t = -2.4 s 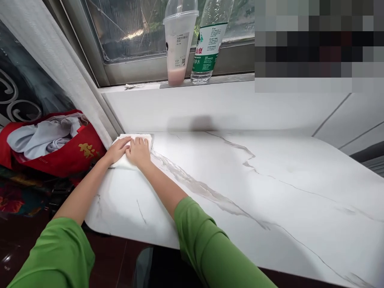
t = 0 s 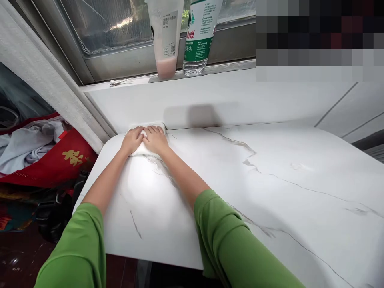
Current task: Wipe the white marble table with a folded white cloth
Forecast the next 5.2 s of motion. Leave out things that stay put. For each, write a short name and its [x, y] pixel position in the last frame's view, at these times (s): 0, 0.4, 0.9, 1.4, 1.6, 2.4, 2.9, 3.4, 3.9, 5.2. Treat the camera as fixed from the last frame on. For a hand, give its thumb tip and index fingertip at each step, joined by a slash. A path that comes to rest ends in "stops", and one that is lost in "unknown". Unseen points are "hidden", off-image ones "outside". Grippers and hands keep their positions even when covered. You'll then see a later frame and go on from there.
folded white cloth: [146, 139] [153, 169] [181, 227] [186, 145] [187, 138] [252, 226] [256, 186] [244, 138] [279, 164] [314, 138]
left hand: [142, 135]/[146, 129] [148, 164]/[151, 152] [178, 216]/[181, 192] [185, 140]/[187, 132] [185, 131]/[188, 126] [256, 217]/[242, 187] [269, 186]/[257, 162] [250, 128]/[244, 119] [290, 161]/[278, 144] [327, 135]/[309, 120]
right hand: [145, 137]/[144, 130] [152, 167]/[150, 153] [183, 223]/[177, 196] [189, 142]/[184, 132] [191, 133]/[185, 126] [262, 219]/[249, 185] [270, 182]/[252, 158] [255, 127]/[242, 118] [291, 160]/[276, 142] [330, 133]/[306, 119]

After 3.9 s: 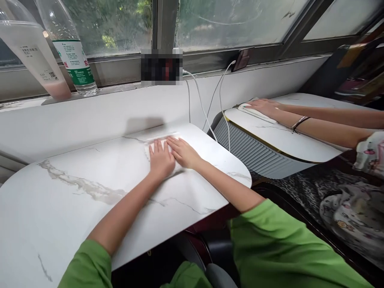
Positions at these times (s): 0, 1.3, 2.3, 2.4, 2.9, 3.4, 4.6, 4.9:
folded white cloth: [168, 155] [184, 134] [192, 195] [191, 195] [163, 149] [157, 138] [132, 158] [128, 147]
left hand: [170, 152]/[165, 142] [185, 131]/[178, 123] [196, 195]/[190, 173] [192, 193]/[187, 172] [163, 147]/[160, 135] [156, 134]/[154, 125] [128, 153]/[131, 146] [122, 141]/[127, 134]
right hand: [172, 151]/[164, 141] [187, 129]/[178, 123] [200, 190]/[189, 172] [198, 189]/[186, 171] [166, 145]/[159, 136] [160, 133]/[154, 127] [133, 153]/[132, 143] [127, 140]/[126, 133]

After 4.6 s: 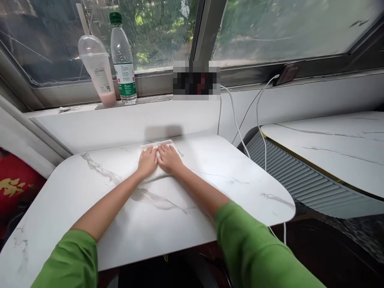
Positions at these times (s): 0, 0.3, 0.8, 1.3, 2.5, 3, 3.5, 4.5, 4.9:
folded white cloth: [158, 161] [154, 150] [155, 158] [154, 226] [128, 153] [128, 178] [101, 233] [101, 160] [100, 172]
left hand: [155, 156]/[158, 149] [150, 144]/[154, 138] [153, 154]/[154, 147] [151, 218]/[151, 198] [125, 149]/[128, 142] [124, 174]/[128, 164] [98, 228]/[106, 204] [97, 155]/[103, 149] [95, 170]/[100, 161]
right hand: [159, 156]/[159, 147] [154, 144]/[154, 137] [158, 155]/[158, 145] [155, 220]/[151, 196] [131, 147]/[130, 144] [129, 175]/[131, 163] [99, 232]/[104, 205] [99, 155]/[103, 149] [97, 170]/[101, 159]

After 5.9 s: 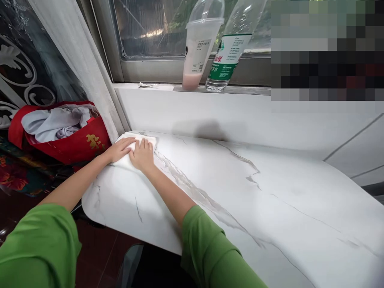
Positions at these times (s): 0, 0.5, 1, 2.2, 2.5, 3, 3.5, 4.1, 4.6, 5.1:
folded white cloth: [133, 153] [142, 138] [140, 159] [178, 144] [180, 147] [210, 228] [219, 178] [224, 149] [266, 213] [329, 240]
left hand: [133, 148]/[137, 141] [140, 134]/[145, 129] [139, 156]/[143, 147] [178, 138]/[181, 131] [179, 143]/[181, 135] [212, 224]/[213, 198] [224, 174]/[218, 158] [225, 145]/[223, 134] [283, 216]/[269, 187] [354, 239]/[327, 200]
right hand: [132, 150]/[139, 140] [141, 136]/[147, 128] [140, 157]/[144, 146] [182, 139]/[180, 132] [185, 143]/[182, 134] [215, 225]/[209, 197] [226, 172]/[219, 158] [231, 144]/[224, 135] [284, 209]/[266, 186] [346, 228]/[316, 199]

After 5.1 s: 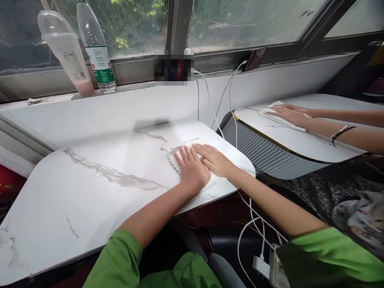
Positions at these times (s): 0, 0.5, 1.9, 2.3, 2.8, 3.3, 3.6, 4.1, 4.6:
folded white cloth: [199, 170] [167, 136] [215, 156] [192, 133] [190, 129] [198, 170] [191, 186] [161, 141] [160, 139]
left hand: [203, 163]/[191, 149] [168, 131]/[165, 124] [224, 155]/[213, 141] [196, 130]/[191, 122] [192, 126]/[189, 119] [204, 169]/[198, 154] [194, 184]/[192, 166] [161, 137]/[160, 130] [159, 137]/[159, 129]
right hand: [201, 159]/[189, 150] [170, 130]/[163, 125] [223, 151]/[208, 142] [196, 129]/[189, 123] [194, 125]/[189, 119] [205, 165]/[197, 154] [196, 176]/[189, 164] [163, 135]/[159, 131] [162, 135]/[159, 130]

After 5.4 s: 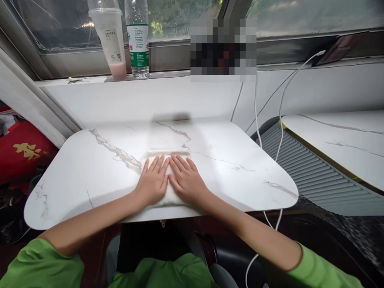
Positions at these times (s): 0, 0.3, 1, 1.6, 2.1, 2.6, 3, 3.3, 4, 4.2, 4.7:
folded white cloth: [168, 180] [155, 144] [152, 136] [140, 192] [124, 153] [126, 135] [123, 144] [103, 181] [73, 175] [83, 154] [93, 137]
left hand: [167, 175]/[169, 160] [152, 140]/[153, 132] [149, 133]/[151, 125] [137, 187]/[142, 171] [120, 149]/[125, 141] [121, 130]/[127, 124] [118, 141]/[124, 134] [97, 177]/[104, 164] [67, 171]/[76, 159] [79, 152]/[86, 143] [90, 132]/[95, 127]
right hand: [169, 175]/[167, 160] [156, 142]/[154, 132] [153, 134]/[153, 125] [142, 188]/[142, 170] [124, 151]/[126, 140] [125, 131]/[127, 124] [122, 143]/[125, 134] [100, 179]/[106, 163] [66, 175]/[75, 159] [79, 154]/[85, 143] [90, 134]/[95, 126]

